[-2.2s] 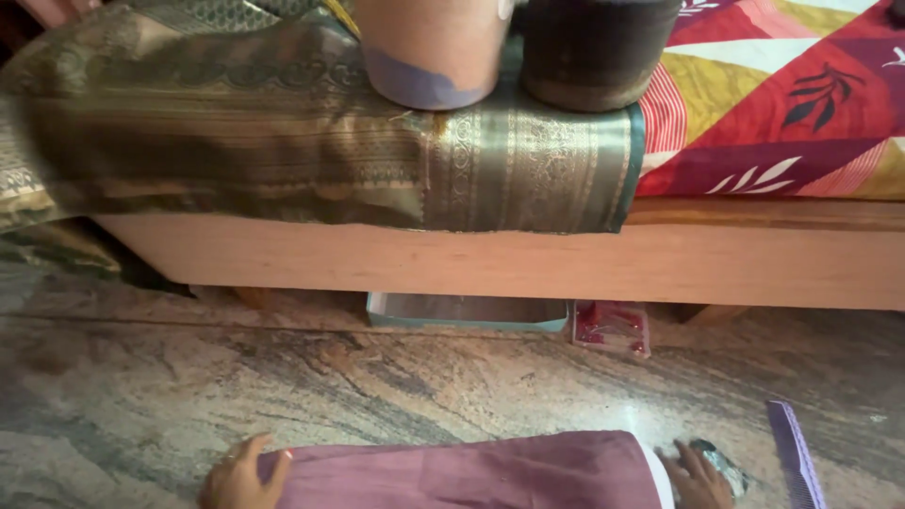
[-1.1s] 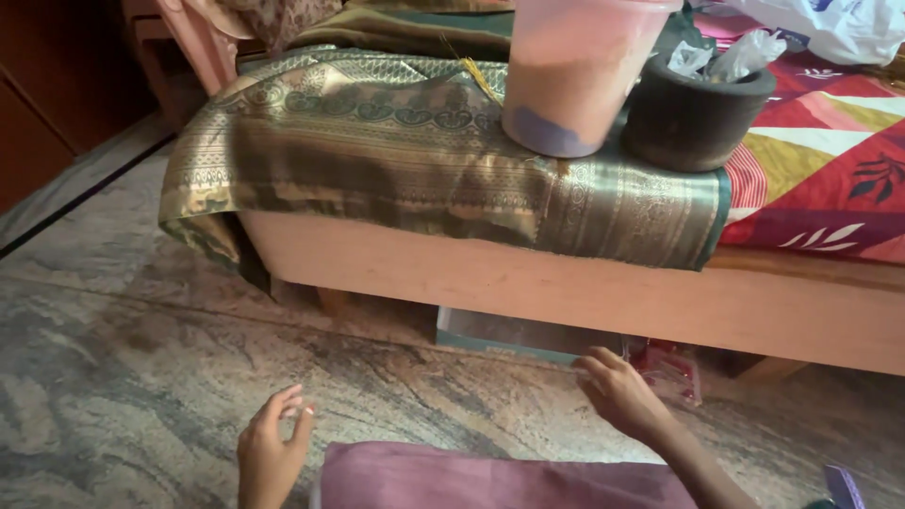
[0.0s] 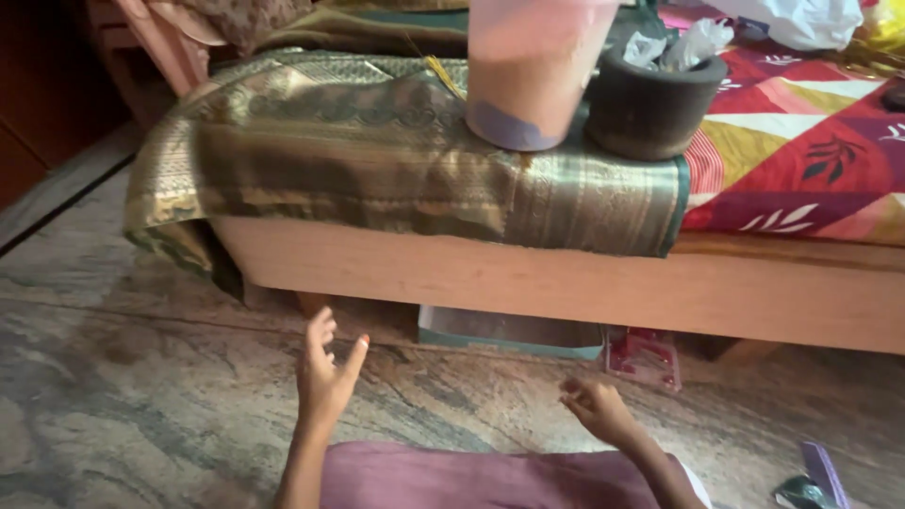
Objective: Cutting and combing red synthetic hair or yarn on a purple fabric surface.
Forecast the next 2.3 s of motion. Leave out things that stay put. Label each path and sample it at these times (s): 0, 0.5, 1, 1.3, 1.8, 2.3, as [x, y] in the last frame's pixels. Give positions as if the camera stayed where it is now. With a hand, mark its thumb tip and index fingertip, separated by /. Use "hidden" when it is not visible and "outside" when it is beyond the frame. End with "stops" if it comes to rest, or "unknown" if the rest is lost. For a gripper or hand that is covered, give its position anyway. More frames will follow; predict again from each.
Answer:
maroon garment: hidden hidden [90, 382] [90, 382] [148, 349] [187, 370]
left hand: [363, 340]/[331, 312] [245, 271]/[135, 270] [175, 368]/[107, 362] [180, 451]/[148, 427] [192, 389]/[186, 386] [408, 367]/[407, 337]
right hand: [565, 396]/[567, 386] [457, 344]/[456, 322] [485, 375]/[482, 361] [501, 409]/[499, 400] [472, 424]/[470, 414] [421, 382]/[427, 361]

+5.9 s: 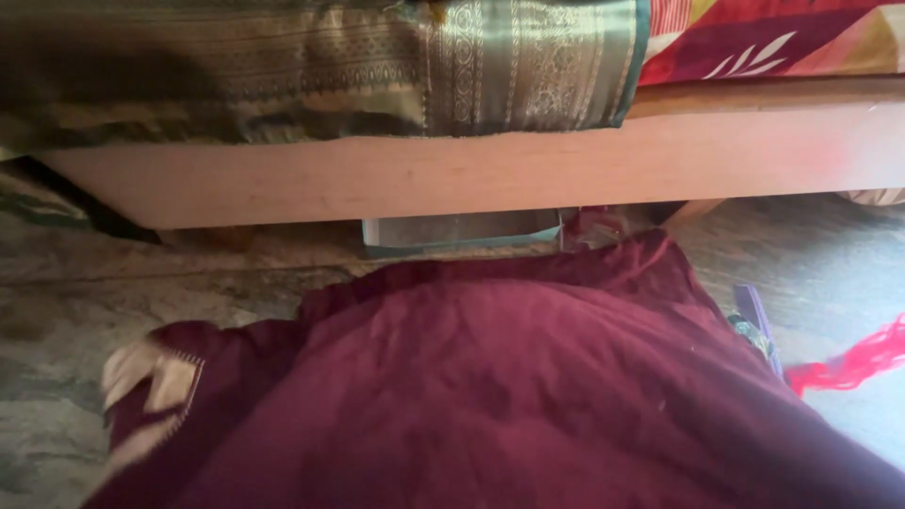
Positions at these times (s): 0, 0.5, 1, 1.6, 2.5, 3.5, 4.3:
maroon garment: hidden hidden [458, 410] [468, 382] [561, 396] [563, 425] [563, 425]
purple comb: [758, 328] [758, 328] [758, 328] [758, 328] [758, 328] [765, 350] [719, 307]
long red yarn bundle: [855, 362] [855, 362] [855, 362] [855, 362] [855, 362] [855, 362] [861, 387]
small dark plastic packet: [749, 336] [749, 336] [749, 336] [749, 336] [749, 336] [738, 351] [690, 313]

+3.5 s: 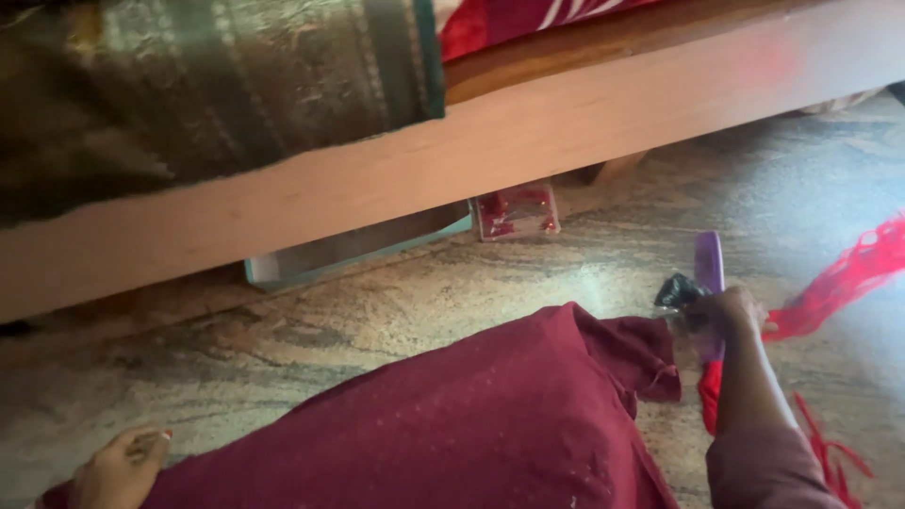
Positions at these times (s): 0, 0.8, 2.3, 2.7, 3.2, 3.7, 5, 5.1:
purple comb: [710, 290] [647, 259] [647, 259] [647, 259] [654, 242] [587, 263] [602, 270] [508, 333]
long red yarn bundle: [806, 311] [803, 322] [627, 374] [438, 455] [423, 440] [410, 432] [430, 431] [430, 429]
small dark plastic packet: [680, 298] [609, 279] stops
left hand: [168, 436]/[149, 440] [172, 422]/[158, 431] [415, 342]/[440, 324] [347, 443]/[347, 431] [334, 448]/[335, 439] [322, 446]/[323, 434] [348, 423]/[350, 411] [352, 422]/[354, 410]
right hand: [682, 307]/[717, 304] [704, 361]/[739, 374] unknown

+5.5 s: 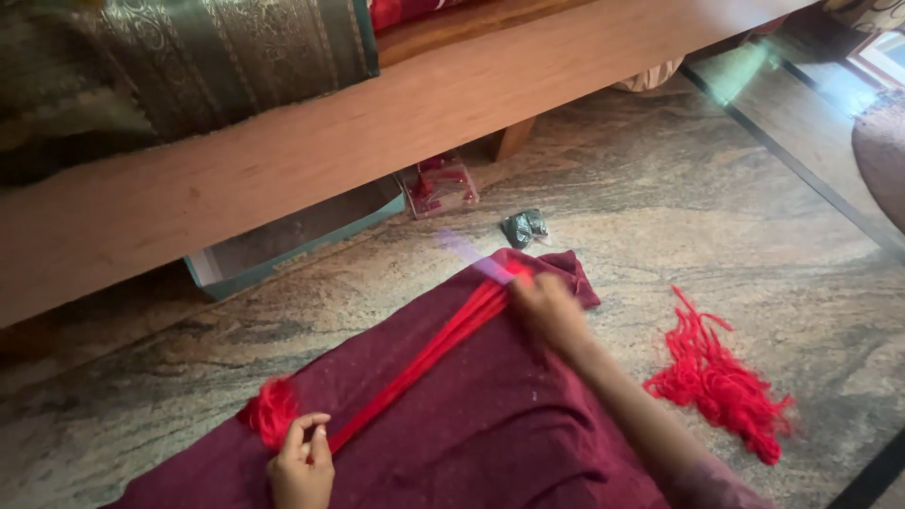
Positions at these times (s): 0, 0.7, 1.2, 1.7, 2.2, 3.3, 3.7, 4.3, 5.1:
purple comb: [488, 266] [456, 303] [490, 250] [538, 242] [574, 263] [528, 289] [555, 298] [555, 287] [512, 322]
left hand: [324, 426]/[325, 416] [326, 429]/[327, 419] [324, 431]/[327, 421] [335, 428]/[339, 419] [336, 433]/[340, 424] [323, 444]/[327, 433] [327, 441]/[332, 432] [333, 445]/[339, 435] [332, 455]/[331, 431]
right hand: [516, 302]/[507, 290] [516, 303]/[510, 300] [525, 290]/[524, 292] [543, 283]/[547, 267] [581, 272]/[589, 275] [542, 307]/[518, 276] [548, 303]/[532, 261] [550, 294]/[538, 252] [544, 321]/[519, 289]

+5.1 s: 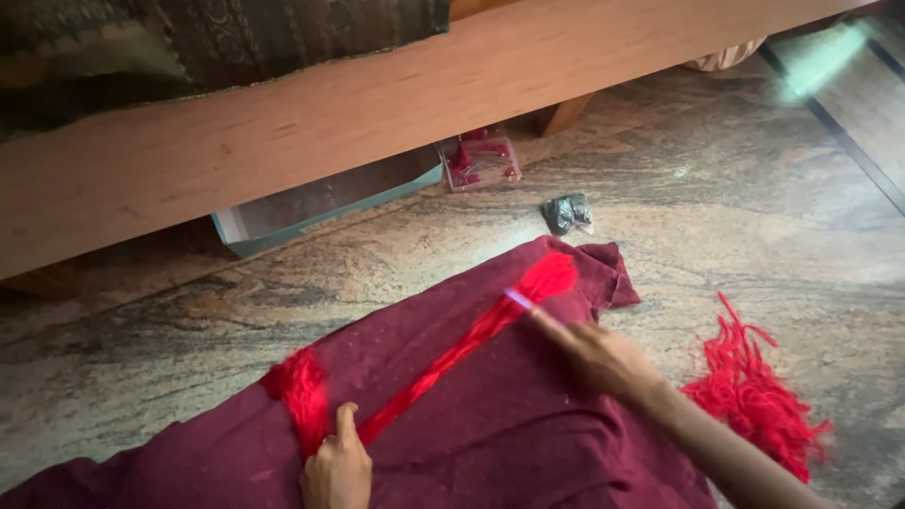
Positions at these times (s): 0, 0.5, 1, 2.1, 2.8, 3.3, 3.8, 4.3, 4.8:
purple comb: [552, 322] [606, 315] [582, 323] [542, 350] [570, 305] [615, 297] [642, 304] [621, 316] [556, 315]
right hand: [582, 321]/[558, 284] [594, 314]/[590, 275] [564, 334]/[560, 311] [555, 344]/[545, 327] [573, 323]/[573, 319] [603, 305]/[598, 308] [626, 303]/[621, 303] [606, 312]/[601, 313] [569, 315]/[563, 307]

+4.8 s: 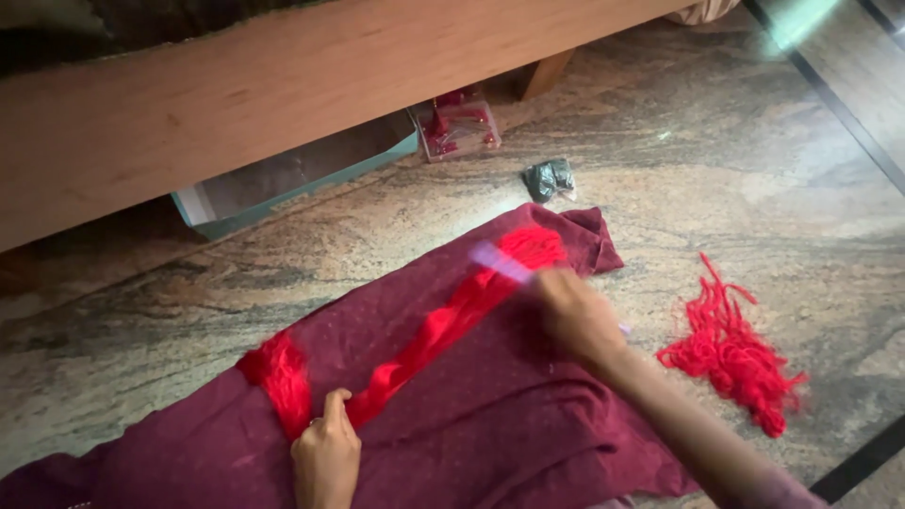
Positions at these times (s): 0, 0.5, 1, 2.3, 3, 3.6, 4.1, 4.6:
purple comb: [540, 286] [543, 260] [540, 292] [559, 242] [530, 281] [552, 215] [561, 256] [531, 256]
left hand: [341, 406]/[344, 394] [342, 408]/[346, 395] [343, 409]/[347, 395] [343, 406]/[348, 396] [342, 403]/[346, 392] [337, 407]/[342, 395] [335, 416]/[341, 403] [328, 436]/[333, 403]
right hand: [553, 285]/[546, 277] [558, 273]/[557, 280] [552, 282]/[542, 270] [557, 265]/[544, 248] [535, 279]/[509, 258] [566, 241]/[565, 213] [552, 266]/[532, 238] [555, 259]/[537, 231]

